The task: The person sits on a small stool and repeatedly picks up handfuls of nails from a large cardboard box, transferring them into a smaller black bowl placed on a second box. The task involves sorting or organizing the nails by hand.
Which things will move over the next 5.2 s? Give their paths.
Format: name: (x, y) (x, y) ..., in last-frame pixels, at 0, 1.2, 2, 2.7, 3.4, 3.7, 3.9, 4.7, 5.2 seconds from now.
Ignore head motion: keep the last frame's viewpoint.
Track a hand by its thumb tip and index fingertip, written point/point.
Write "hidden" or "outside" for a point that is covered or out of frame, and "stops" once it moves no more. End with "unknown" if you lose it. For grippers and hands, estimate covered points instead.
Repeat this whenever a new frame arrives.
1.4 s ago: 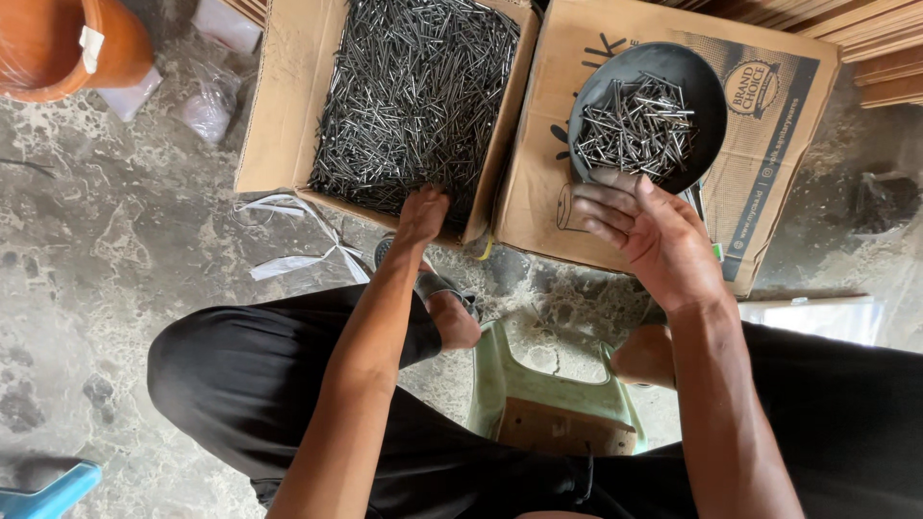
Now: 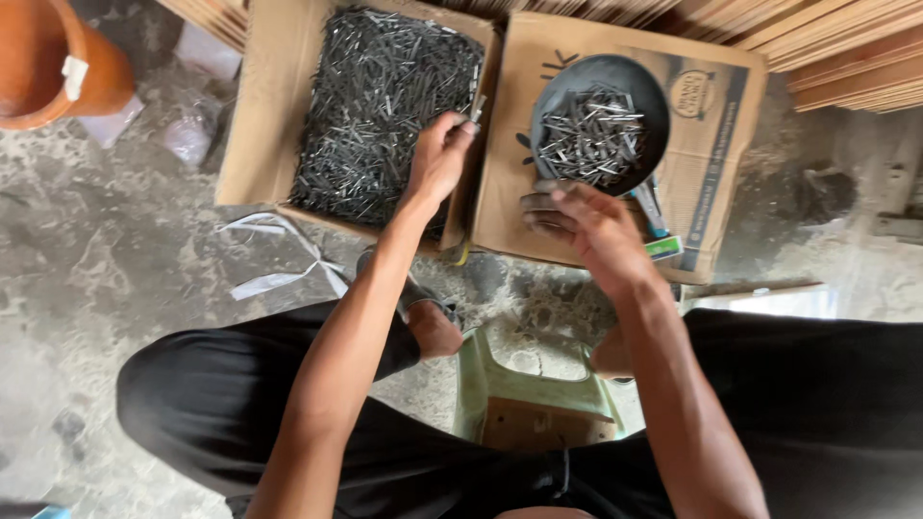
small bunch of steel nails: hidden hidden hidden hidden hidden hidden (416, 200) (520, 180) hidden
left hand: (469, 127)/(473, 123) (409, 229)/(408, 220) (395, 225)/(399, 220) (414, 239)/(419, 233) (427, 225)/(423, 231) (420, 237)/(430, 214) (424, 210)/(424, 200) (531, 187)/(528, 176) (406, 224)/(408, 217)
right hand: (556, 193)/(539, 184) (673, 177)/(646, 170) (612, 219)/(604, 218) (548, 203)/(534, 197) (550, 199)/(535, 192) (549, 203)/(534, 197) (542, 203)/(530, 198) (526, 207)/(523, 205) (564, 182)/(545, 184)

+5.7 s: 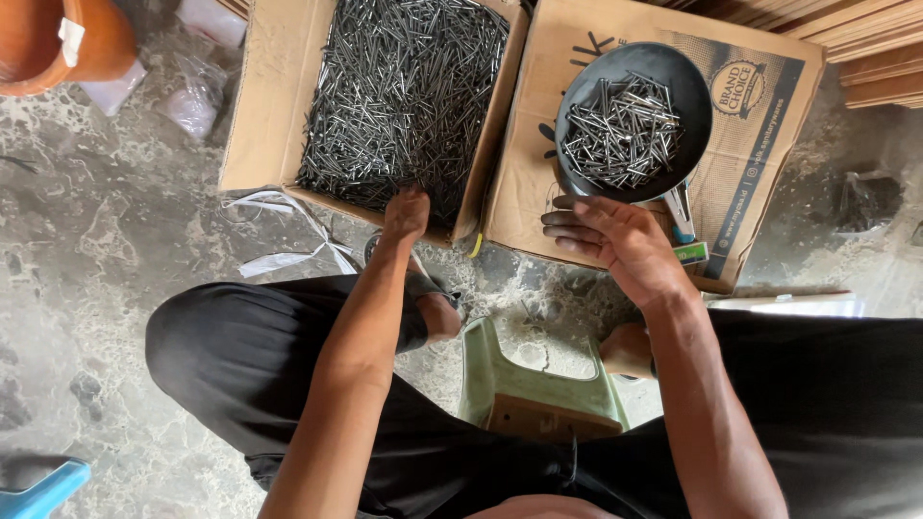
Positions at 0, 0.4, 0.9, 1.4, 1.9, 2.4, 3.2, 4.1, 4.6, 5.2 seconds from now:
small bunch of steel nails: hidden hidden (460, 168) (582, 192) hidden hidden hidden hidden hidden hidden
small bunch of steel nails: hidden hidden hidden hidden hidden hidden hidden hidden (449, 156) (597, 171)
left hand: (421, 225)/(421, 214) (422, 209)/(423, 199) (461, 172)/(461, 167) (576, 211)/(575, 203) (438, 188)/(453, 178) (432, 216)/(430, 212) (431, 217)/(434, 217) (432, 217)/(432, 218) (458, 154)/(458, 153) (590, 181)/(596, 174)
right hand: (577, 207)/(557, 201) (616, 189)/(589, 186) (549, 221)/(531, 214) (589, 190)/(565, 192) (655, 150)/(609, 158) (597, 180)/(570, 171) (596, 185)/(570, 175) (598, 185)/(573, 175) (575, 193)/(555, 181) (601, 161)/(598, 160)

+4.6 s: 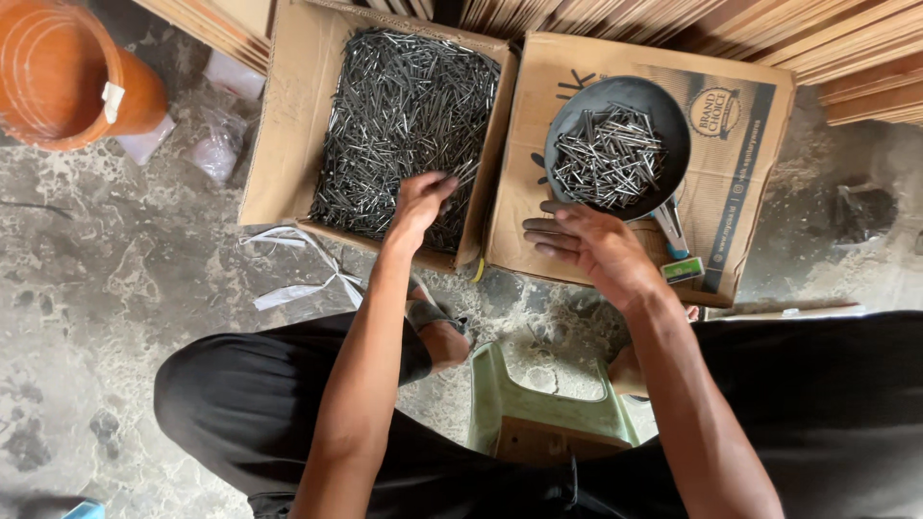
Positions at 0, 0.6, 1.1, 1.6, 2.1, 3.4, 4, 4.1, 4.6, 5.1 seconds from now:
small bunch of steel nails: (447, 187) (580, 194) (597, 190) (623, 188) (621, 188) hidden hidden hidden hidden hidden
small bunch of steel nails: hidden hidden hidden hidden hidden hidden (446, 206) (470, 207) (571, 203) (588, 209)
left hand: (455, 185)/(455, 185) (574, 203)/(581, 197) (596, 188)/(601, 188) (628, 172)/(621, 170) (425, 190)/(427, 183) (420, 222)/(416, 199) (444, 203)/(446, 202) (470, 211)/(474, 208) (555, 224)/(567, 205) (574, 223)/(578, 220)
right hand: (560, 214)/(543, 205) (583, 185)/(581, 184) (611, 183)/(607, 188) (639, 182)/(636, 187) (637, 177)/(628, 179) (583, 212)/(574, 204) (551, 228)/(549, 216) (558, 211)/(569, 210) (587, 199)/(550, 213) (610, 203)/(581, 217)

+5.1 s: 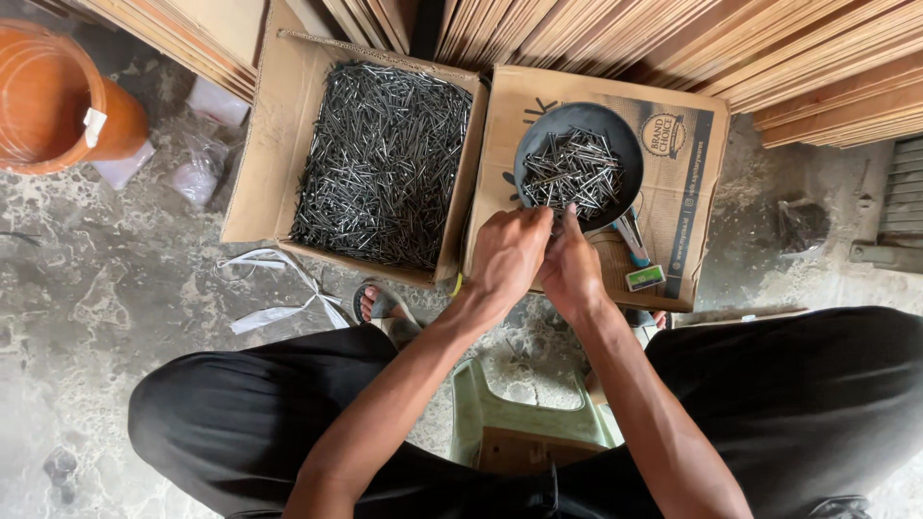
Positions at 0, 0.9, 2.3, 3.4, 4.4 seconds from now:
small bunch of steel nails: hidden hidden (398, 223) (530, 208) (560, 210)
left hand: (543, 231)/(547, 229) (393, 243)/(392, 232) (404, 227)/(405, 225) (540, 209)/(535, 198) (548, 239)/(547, 226)
right hand: (577, 216)/(551, 230) (570, 188)/(538, 193) (551, 200)/(526, 198) (534, 217)/(522, 215) (567, 210)/(556, 210)

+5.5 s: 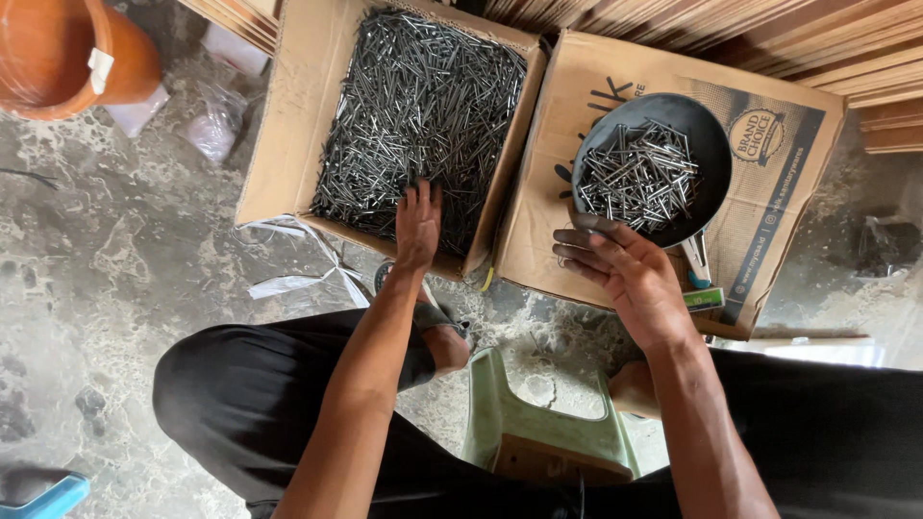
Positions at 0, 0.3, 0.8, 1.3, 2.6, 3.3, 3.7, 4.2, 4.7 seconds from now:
small bunch of steel nails: hidden hidden hidden (416, 193) (585, 251) hidden hidden hidden hidden
left hand: (430, 207)/(437, 185) (426, 195)/(430, 188) (427, 198)/(429, 189) (414, 199)/(420, 193) (579, 263)/(601, 238) (430, 208)/(430, 204) (431, 227)/(431, 207) (435, 226)/(435, 208) (440, 197)/(436, 196)
right hand: (594, 239)/(579, 217) (599, 238)/(582, 218) (607, 235)/(589, 217) (588, 244)/(567, 224) (603, 231)/(579, 240) (716, 202)/(640, 202) (645, 217)/(601, 215) (622, 228)/(587, 218) (606, 233)/(578, 219)

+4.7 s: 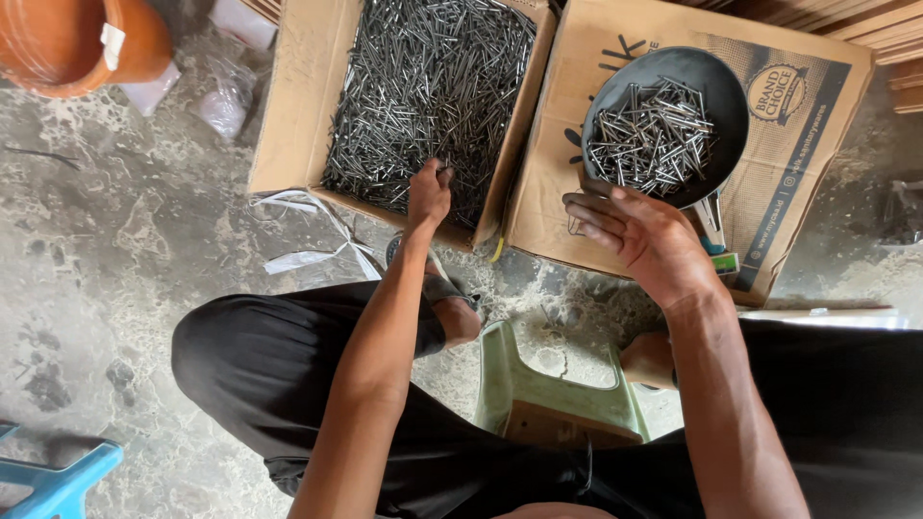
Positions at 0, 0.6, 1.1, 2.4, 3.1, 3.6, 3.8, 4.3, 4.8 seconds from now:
small bunch of steel nails: (443, 172) (577, 183) hidden hidden hidden hidden hidden hidden hidden
small bunch of steel nails: hidden hidden hidden hidden (439, 176) (469, 133) (561, 155) hidden hidden
left hand: (451, 169)/(447, 169) (569, 203)/(579, 182) (614, 220)/(641, 171) (452, 208)/(459, 193) (446, 181)/(449, 184) (469, 142)/(472, 140) (557, 177)/(564, 175) (630, 231)/(663, 209) (439, 179)/(447, 170)
right hand: (616, 193)/(588, 181) (593, 193)/(570, 189) (636, 191)/(614, 195) (642, 183)/(608, 168) (624, 193)/(594, 180) (598, 215)/(579, 195) (602, 198)/(565, 193) (648, 193)/(626, 193) (733, 168)/(656, 157)

